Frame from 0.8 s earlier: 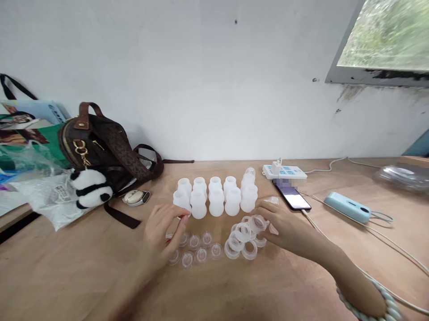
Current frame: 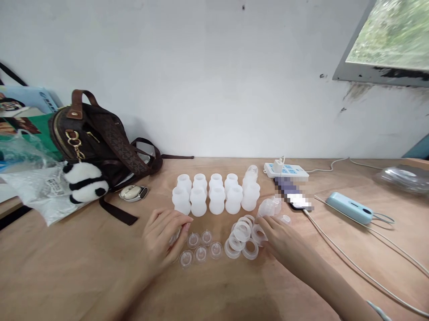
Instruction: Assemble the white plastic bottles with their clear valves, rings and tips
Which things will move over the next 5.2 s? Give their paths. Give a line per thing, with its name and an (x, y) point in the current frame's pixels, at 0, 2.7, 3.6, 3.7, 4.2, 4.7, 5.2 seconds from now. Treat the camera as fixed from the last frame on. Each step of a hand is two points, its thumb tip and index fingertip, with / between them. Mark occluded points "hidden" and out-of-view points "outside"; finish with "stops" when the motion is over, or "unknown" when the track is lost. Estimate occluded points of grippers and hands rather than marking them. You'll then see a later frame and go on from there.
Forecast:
white plastic bottle: (250, 181) (200, 249) (174, 212) (176, 214) (201, 246) stops
clear dome cap: (252, 171) (247, 233) (285, 218) (284, 223) stops
translucent screw ring: hidden (232, 236) (195, 195) (197, 199) (229, 231) (231, 233) (235, 240)
clear silicone nipple tip: hidden (244, 233) (204, 190) (206, 193) (242, 229) (243, 231) (247, 239)
left hand: (185, 221)/(192, 224) (204, 263)/(197, 235) (178, 215)/(173, 209) (183, 219)/(175, 211) (206, 255)/(199, 231) (208, 258)/(201, 234) (206, 259)/(203, 234)
right hand: (274, 236)/(255, 230) (235, 236)/(241, 240) (283, 210)/(289, 203) (280, 197)/(286, 197) (286, 191)/(293, 202) (256, 209)/(253, 214) (228, 248)/(229, 236)

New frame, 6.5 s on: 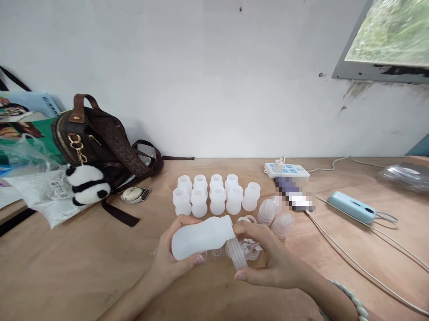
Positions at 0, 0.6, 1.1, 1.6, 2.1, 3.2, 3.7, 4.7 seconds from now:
white plastic bottle: (202, 237) (261, 176) (251, 181) stops
translucent screw ring: (237, 253) (274, 178) (268, 179) (223, 251) (220, 259) (265, 205) stops
clear silicone nipple tip: (250, 251) (282, 180) (276, 180) (234, 252) (227, 258) (204, 234) (190, 232) (193, 231)
left hand: (203, 258)/(198, 227) (190, 238)/(194, 212) (191, 234)/(194, 212) (208, 244)/(212, 247) (218, 255)/(224, 260) (200, 231)/(196, 241) (184, 222)/(185, 233) (183, 231)/(200, 223)
right hand: (232, 282)/(226, 238) (273, 185)/(268, 176) (270, 185)/(258, 170) (227, 269)/(223, 245) (231, 264)/(224, 263) (264, 209)/(258, 203) (263, 203)/(260, 195) (261, 209)/(262, 192)

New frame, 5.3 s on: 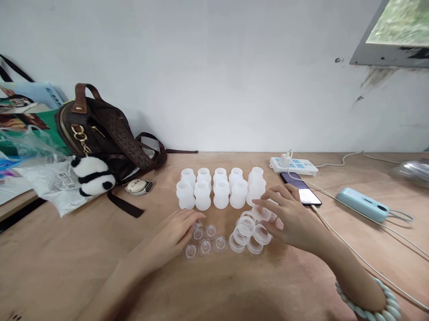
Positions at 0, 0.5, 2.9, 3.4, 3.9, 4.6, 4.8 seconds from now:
translucent screw ring: (261, 212) (262, 224) (259, 223) stops
left hand: (192, 225)/(205, 220) (193, 226)/(205, 221) (165, 186)/(165, 183) (174, 187)/(176, 184) (181, 194)/(183, 190) (175, 197)/(176, 192) (172, 200)/(174, 190)
right hand: (262, 216)/(253, 207) (261, 227)/(252, 217) (273, 184)/(270, 183) unknown

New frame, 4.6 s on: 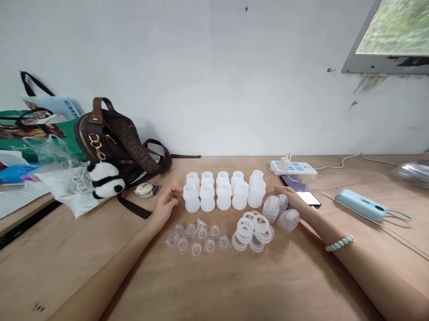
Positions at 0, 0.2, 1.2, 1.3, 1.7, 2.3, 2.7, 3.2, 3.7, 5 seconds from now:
translucent screw ring: (261, 224) (261, 224) (262, 222) (261, 220) (254, 218) (240, 243) (239, 240) (237, 236) (240, 247) (232, 257)
clear silicone nipple tip: (171, 242) (171, 242) (171, 240) (166, 232) (227, 224) (232, 237) (234, 238) (240, 235) (247, 246) (243, 252)
left hand: (181, 199)/(182, 194) (178, 201)/(180, 192) (169, 240)/(163, 245) (163, 234)/(159, 238) (226, 223)/(221, 219) (241, 241)/(234, 230) (238, 243)/(233, 226) (239, 243)/(231, 226) (245, 254)/(245, 237) (238, 261)/(225, 246)
right hand: (272, 186)/(281, 196) (278, 182)/(282, 196) (258, 227)/(260, 225) (260, 223)/(261, 224) (258, 226)/(255, 216) (243, 254)/(237, 234) (244, 248)/(240, 232) (245, 240)/(239, 235) (249, 239)/(249, 245) (251, 243)/(258, 254)

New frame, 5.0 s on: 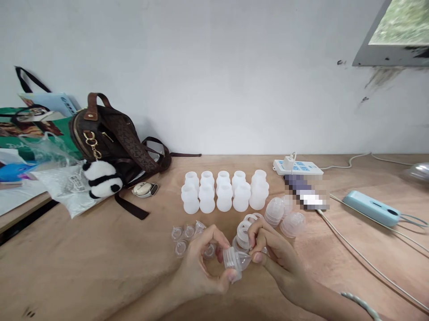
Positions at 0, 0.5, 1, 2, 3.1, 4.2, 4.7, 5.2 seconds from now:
white plastic bottle: (190, 199) (190, 199) (190, 198) (221, 244) (223, 234) (228, 240) (230, 247) (228, 240)
translucent screw ring: (232, 264) (234, 255) (242, 254) (249, 238) (246, 229) (250, 237) (254, 244) (249, 237)
clear silicone nipple tip: (244, 259) (243, 256) (254, 252) hidden (256, 227) (263, 237) (267, 244) (262, 237)
left hand: (238, 272)/(225, 254) (243, 278)/(229, 242) (198, 201)/(186, 190) (230, 261)/(237, 222) (225, 237)/(227, 214) (228, 245)/(231, 225) (232, 254)/(237, 229) (225, 251)/(229, 224)
right hand: (252, 252)/(260, 264) (240, 283)/(232, 248) (243, 267)/(239, 247) (261, 243)/(248, 239) (252, 232)/(251, 238) (251, 250)/(245, 226) (250, 253)/(253, 239) (275, 214)/(267, 210)

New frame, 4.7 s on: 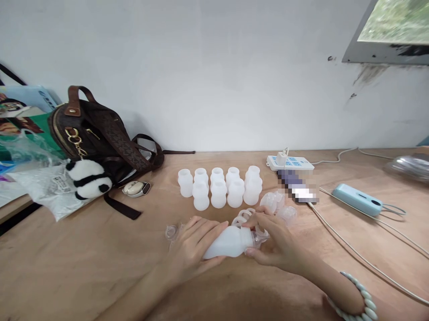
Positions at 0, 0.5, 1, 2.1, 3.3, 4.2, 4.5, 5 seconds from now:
white plastic bottle: (224, 243) (221, 236) (219, 233) (221, 247) (172, 190) (184, 197) stops
clear dome cap: (269, 203) (269, 207) (284, 196) (263, 249) (159, 177) (176, 184) (181, 183) (181, 183)
translucent screw ring: (247, 239) (243, 232) (242, 228) (248, 247) (163, 181) (179, 188) stops
clear silicone nipple tip: (259, 238) (255, 231) (253, 226) (261, 249) (158, 176) (176, 183) (181, 182) (181, 182)
left hand: (226, 250)/(230, 225) (219, 247)/(223, 220) (218, 239)/(221, 217) (226, 255)/(230, 228) (186, 192)/(178, 187) (175, 200)/(170, 188) (180, 201)/(182, 199) (192, 216)/(199, 222)
right hand: (243, 248)/(247, 234) (267, 209)/(260, 205) (287, 195)/(284, 189) (244, 256)/(240, 229) (247, 240)/(245, 214) (244, 230)/(240, 228) (242, 230)/(240, 234) (251, 229)/(249, 231)

